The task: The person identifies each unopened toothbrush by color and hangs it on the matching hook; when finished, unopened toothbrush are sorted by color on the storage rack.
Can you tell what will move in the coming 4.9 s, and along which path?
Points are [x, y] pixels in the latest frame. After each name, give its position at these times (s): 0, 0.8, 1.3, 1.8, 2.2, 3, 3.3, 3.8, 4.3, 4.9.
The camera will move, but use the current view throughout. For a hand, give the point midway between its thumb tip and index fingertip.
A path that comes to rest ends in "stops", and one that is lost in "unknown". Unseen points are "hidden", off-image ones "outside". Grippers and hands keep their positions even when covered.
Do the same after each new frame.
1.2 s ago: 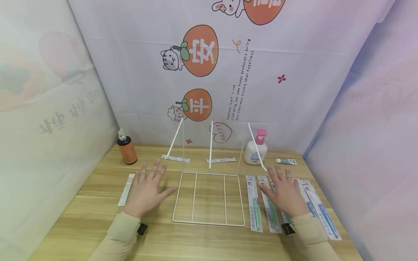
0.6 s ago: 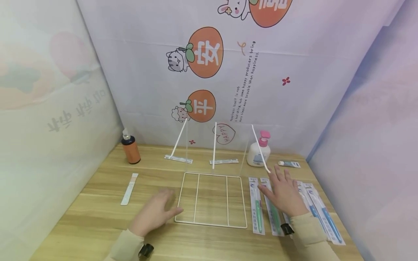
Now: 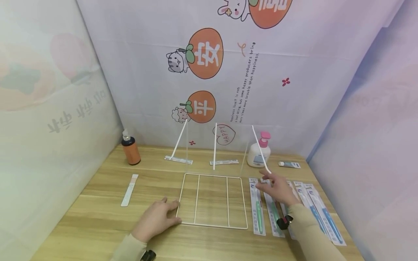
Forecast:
green toothbrush in package: [257, 206] [257, 206] [255, 198] [239, 194] [223, 202] [216, 173] [216, 159] [216, 152] [218, 152] [222, 149]
right hand: [262, 178] [258, 185] [256, 177] [243, 177] [223, 190] [219, 161] [219, 147] [220, 141] [221, 141] [257, 160]

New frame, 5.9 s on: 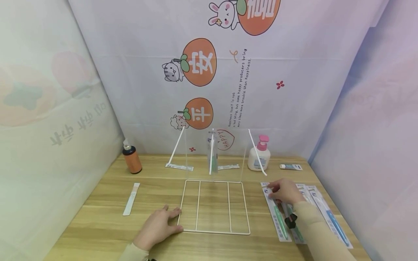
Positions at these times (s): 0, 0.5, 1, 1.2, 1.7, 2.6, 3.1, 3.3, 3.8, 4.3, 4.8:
green toothbrush in package: [276, 212] [275, 204] [258, 194] [254, 196] [227, 203] [215, 179] [216, 164] [217, 163] [215, 162] [219, 159] [219, 159]
right hand: [273, 192] [270, 181] [249, 176] [242, 178] [223, 190] [215, 167] [217, 153] [218, 152] [218, 151] [225, 158] [263, 173]

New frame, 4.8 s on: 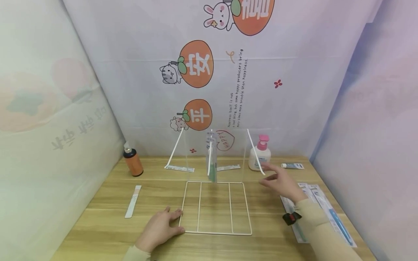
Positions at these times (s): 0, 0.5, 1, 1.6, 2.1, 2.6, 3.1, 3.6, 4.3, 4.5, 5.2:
green toothbrush in package: [291, 211] [291, 211] [288, 211] [276, 199] [246, 197] [226, 200] [213, 202] [211, 183] [210, 171] stops
right hand: [264, 172] [285, 188] [285, 191] [276, 178] [249, 178] [227, 189] [213, 190] [214, 174] [216, 161] [216, 162] [226, 165]

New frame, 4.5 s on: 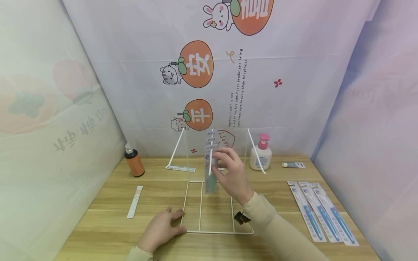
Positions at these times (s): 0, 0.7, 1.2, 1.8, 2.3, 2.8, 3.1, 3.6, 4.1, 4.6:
blue toothbrush in package: [307, 211] [307, 211] [307, 211] [307, 211] [309, 212] [307, 207] [302, 200] [287, 195] [283, 209] [270, 205]
right hand: [217, 161] [226, 164] [272, 165] [303, 185] [300, 190] [298, 184] [295, 176] [285, 172] [279, 188] [268, 187]

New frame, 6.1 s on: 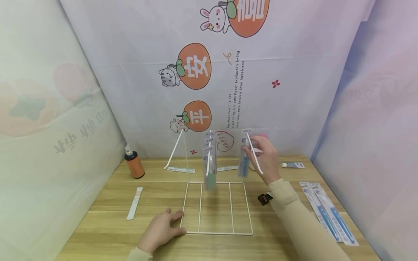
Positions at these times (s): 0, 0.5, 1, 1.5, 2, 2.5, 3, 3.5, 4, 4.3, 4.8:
blue toothbrush in package: [321, 212] [321, 212] [321, 212] [321, 212] [321, 212] [320, 211] [317, 210] [315, 207] [300, 194] [291, 196] [280, 206]
right hand: [250, 143] [250, 143] [258, 147] [296, 165] [310, 186] [314, 191] [310, 189] [309, 186] [301, 173] [295, 175] [282, 191]

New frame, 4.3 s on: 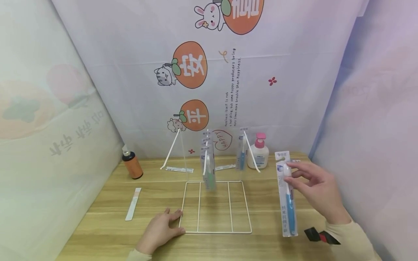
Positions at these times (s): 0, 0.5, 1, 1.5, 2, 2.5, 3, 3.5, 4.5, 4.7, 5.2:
blue toothbrush in package: [287, 194] [273, 206] [264, 203] [255, 190] [247, 170] [245, 161] [245, 161] [243, 157] stops
right hand: [292, 173] [279, 190] [268, 189] [261, 181] [253, 158] [250, 148] [250, 148] [255, 148] [326, 185] stops

